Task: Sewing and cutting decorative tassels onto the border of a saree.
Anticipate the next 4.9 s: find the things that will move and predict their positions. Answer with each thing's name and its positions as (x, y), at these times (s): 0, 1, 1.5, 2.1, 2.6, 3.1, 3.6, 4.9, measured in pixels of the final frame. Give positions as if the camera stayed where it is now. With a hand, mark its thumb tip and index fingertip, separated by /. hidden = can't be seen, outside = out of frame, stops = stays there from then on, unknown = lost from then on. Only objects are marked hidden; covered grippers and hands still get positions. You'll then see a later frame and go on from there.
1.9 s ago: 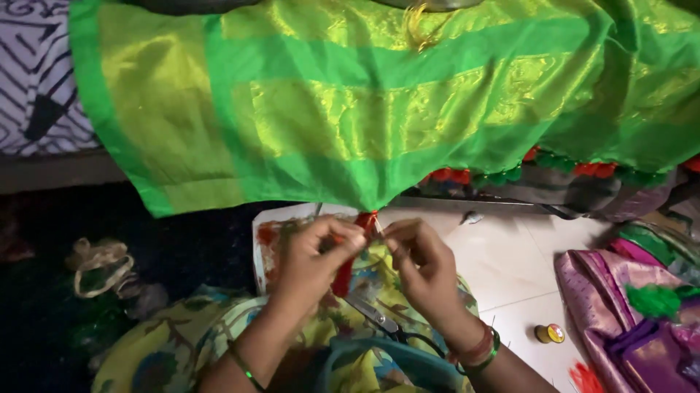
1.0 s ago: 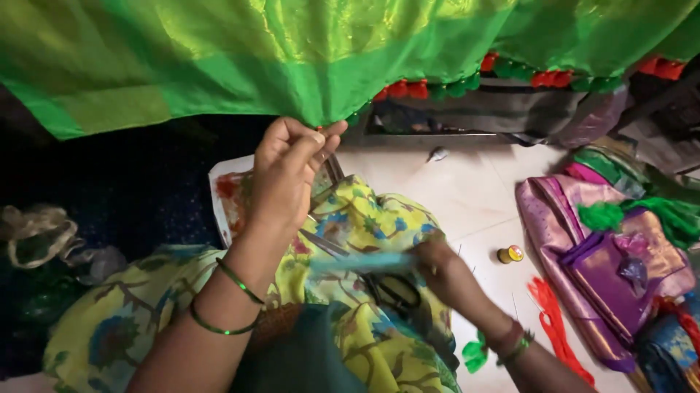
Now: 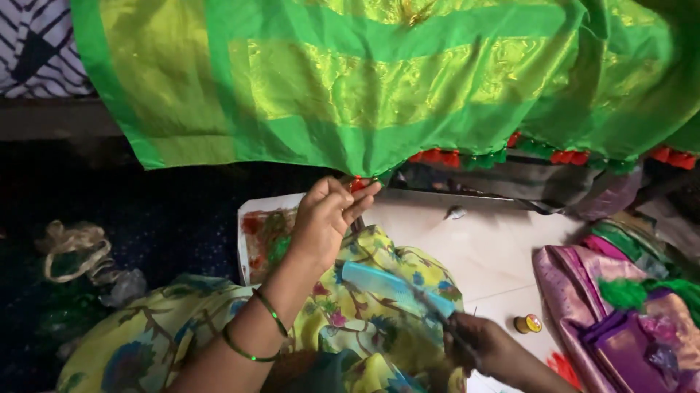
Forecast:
green and gold saree: (366, 71) (375, 70) (375, 71) (373, 87) (373, 87) (373, 87) (386, 85) (378, 81)
black-handled scissors: (437, 314) (467, 225) (426, 199) (433, 289) (420, 361) stops
red silk thread bundle: (355, 188) (340, 217) (344, 203) (324, 241) (306, 329) (313, 248) hidden hidden
thin metal needle: hidden hidden hidden hidden hidden (371, 224) (458, 207) hidden
left hand: (347, 195)/(344, 198) (359, 182)/(361, 181) (348, 197)/(351, 198) (323, 228)/(334, 233) (313, 383)/(322, 386) (241, 271)/(254, 268) (380, 177)/(387, 168) (356, 206)/(361, 203)
right hand: (454, 354)/(449, 347) (482, 276)/(495, 246) (448, 249)/(456, 211) (466, 311)/(448, 293) (347, 290)/(339, 284) (369, 241)/(362, 231) (460, 191)/(463, 185) (373, 219)/(366, 217)

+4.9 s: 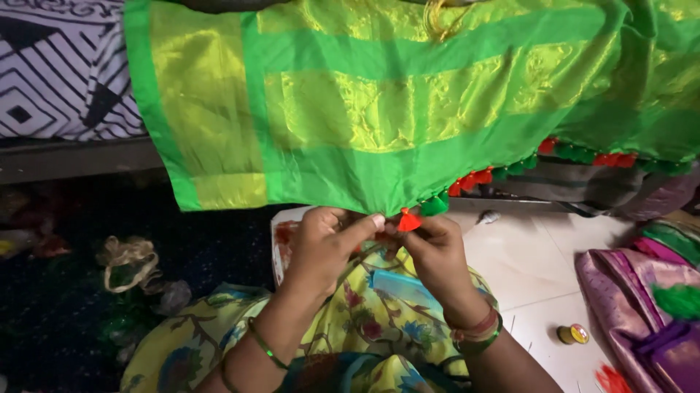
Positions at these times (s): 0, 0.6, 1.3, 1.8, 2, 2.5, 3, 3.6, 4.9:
green and gold saree: (394, 98) (404, 95) (381, 103) (344, 151) (351, 149) (357, 152) (359, 153) (364, 171) (367, 147)
blue plastic comb: (407, 290) (407, 290) (407, 290) (407, 290) (407, 290) (407, 290) (407, 290) (407, 290) (426, 270)
red silk thread bundle: hidden hidden (365, 237) (359, 213) (388, 182) (458, 175) (361, 258) (362, 244) (358, 240)
thin metal needle: hidden hidden (412, 180) (415, 148) hidden hidden hidden hidden hidden
left hand: (376, 220)/(381, 217) (393, 208)/(404, 220) (365, 199)/(383, 208) (352, 194)/(372, 203) (352, 201)/(365, 210) (365, 220)/(370, 214) (360, 225)/(372, 231) (368, 204)/(371, 206) (363, 204)/(372, 209)
right hand: (394, 232)/(387, 229) (415, 201)/(420, 191) (413, 174)/(414, 177) (421, 146)/(438, 138) (461, 164)/(474, 159) (506, 293)/(505, 291) (390, 303)/(375, 297) (377, 212)/(364, 221) (416, 270)/(392, 265)

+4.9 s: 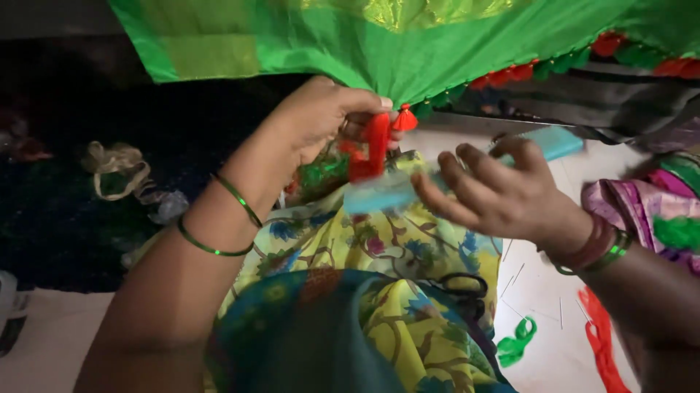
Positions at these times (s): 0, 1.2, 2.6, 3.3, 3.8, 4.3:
green and gold saree: (394, 27) (402, 8) (408, 28) (407, 19) (395, 11) (408, 3)
blue plastic comb: (459, 171) (448, 163) (425, 267) stops
red silk thread bundle: (374, 147) (369, 143) (376, 162) (378, 156) (371, 157) (394, 132)
gold thread strand: hidden hidden hidden hidden (389, 150) (382, 167)
left hand: (383, 103)/(392, 112) (378, 109)/(386, 122) (386, 128)/(384, 117) (390, 122)/(395, 121) (381, 110)/(390, 118) (392, 113)/(402, 121)
right hand: (439, 180)/(414, 172) (433, 176)/(401, 161) (401, 108)/(392, 113) outside (390, 163)/(391, 158) (405, 166)/(406, 161)

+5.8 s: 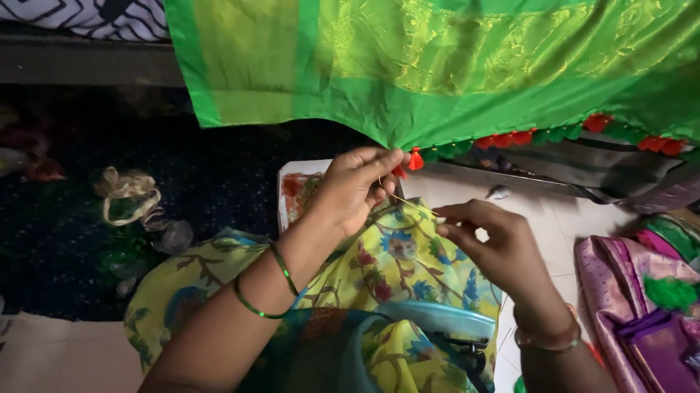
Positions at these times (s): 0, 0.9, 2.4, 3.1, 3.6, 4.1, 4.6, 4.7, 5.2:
green and gold saree: (432, 60) (463, 53) (441, 53) (467, 50) (448, 48) stops
red silk thread bundle: (398, 171) hidden (376, 205) (390, 167) (393, 180) (404, 185) (385, 190) (386, 194) (395, 186)
gold thread strand: (413, 204) (393, 158) hidden hidden (411, 170) (402, 166) hidden hidden hidden
left hand: (395, 154)/(403, 164) (388, 161)/(391, 156) (391, 177)/(391, 171) (406, 167)/(400, 162) (400, 175)/(393, 172) (391, 173)/(382, 165) (408, 187)/(411, 180) (411, 187)/(410, 182) (405, 180)/(399, 174)
right hand: (441, 229)/(441, 209) (391, 152)/(388, 137) (419, 180)/(420, 170) (424, 150)/(424, 140) (415, 165)/(413, 175) (416, 168)/(417, 173) (438, 186)/(428, 178) (440, 181)/(426, 171) (424, 179)/(414, 163)

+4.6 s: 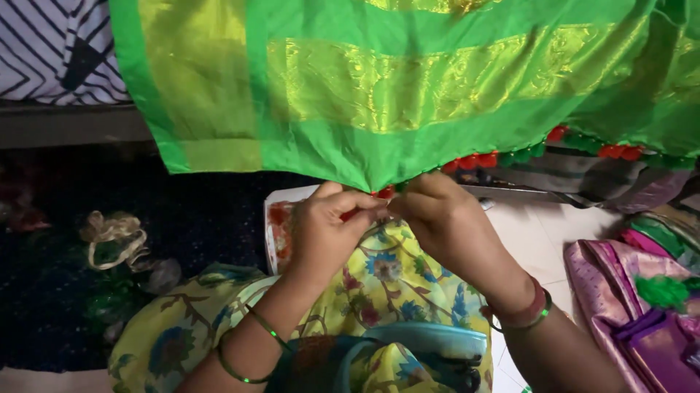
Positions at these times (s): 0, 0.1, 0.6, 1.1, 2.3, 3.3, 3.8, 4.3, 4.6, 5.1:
green and gold saree: (394, 79) (394, 79) (399, 78) (390, 80) (396, 85) (388, 89) (397, 91) (388, 87) (372, 134) (374, 123)
black-handled scissors: (462, 368) (462, 368) (462, 368) (462, 368) (462, 368) (462, 368) hidden hidden hidden (433, 355)
red silk thread bundle: (352, 214) (354, 217) (362, 209) (370, 200) (363, 212) (358, 215) (354, 217) (373, 219) (360, 199) (357, 191)
gold thread strand: hidden hidden hidden hidden (378, 194) (391, 207) (399, 215) (381, 197) (373, 199) (366, 191)
left hand: (375, 209)/(377, 201) (378, 209)/(377, 204) (372, 202)/(365, 197) (369, 220)/(369, 212) (361, 194)/(357, 195) (372, 210)/(365, 202) (386, 212)/(384, 208) (363, 207)/(358, 207) (372, 217)/(371, 214) (358, 206)/(350, 206)
right hand: (401, 207)/(390, 201) (402, 202)/(386, 194) (386, 202)/(374, 187) (389, 175)/(387, 171) (414, 203)/(395, 192) (387, 207)/(378, 191) (410, 212)/(408, 207) (403, 214)/(405, 212) (406, 271)/(401, 266) (459, 392)/(440, 360)

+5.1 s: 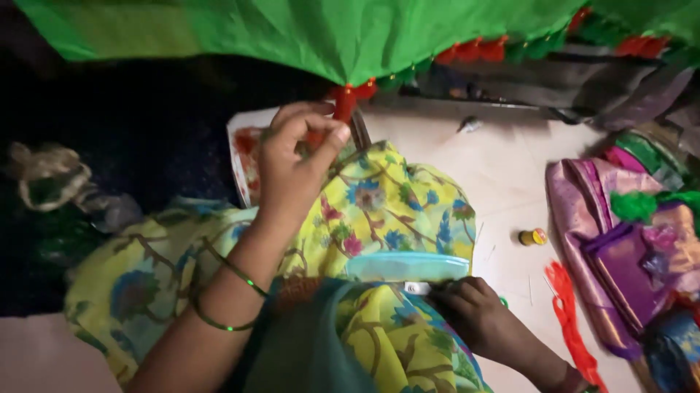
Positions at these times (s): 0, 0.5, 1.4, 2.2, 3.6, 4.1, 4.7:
green and gold saree: (361, 27) outside outside outside outside outside outside
black-handled scissors: (421, 288) (461, 287) (456, 171) (427, 124) hidden (431, 283) hidden
red silk thread bundle: (341, 111) (347, 98) (325, 130) (329, 149) (329, 154) (383, 157) (362, 166)
left hand: (342, 130)/(333, 129) (340, 103)/(338, 104) (339, 84)/(341, 62) (338, 119)/(345, 127) (303, 108)/(311, 100) (347, 111)/(354, 122) (349, 127)/(353, 123)
right hand: (443, 320)/(427, 292) (483, 323)/(474, 302) (480, 229)/(494, 218) (445, 187)/(458, 140) (379, 175)/(372, 168) (405, 148)/(415, 120) (377, 148)/(367, 143)

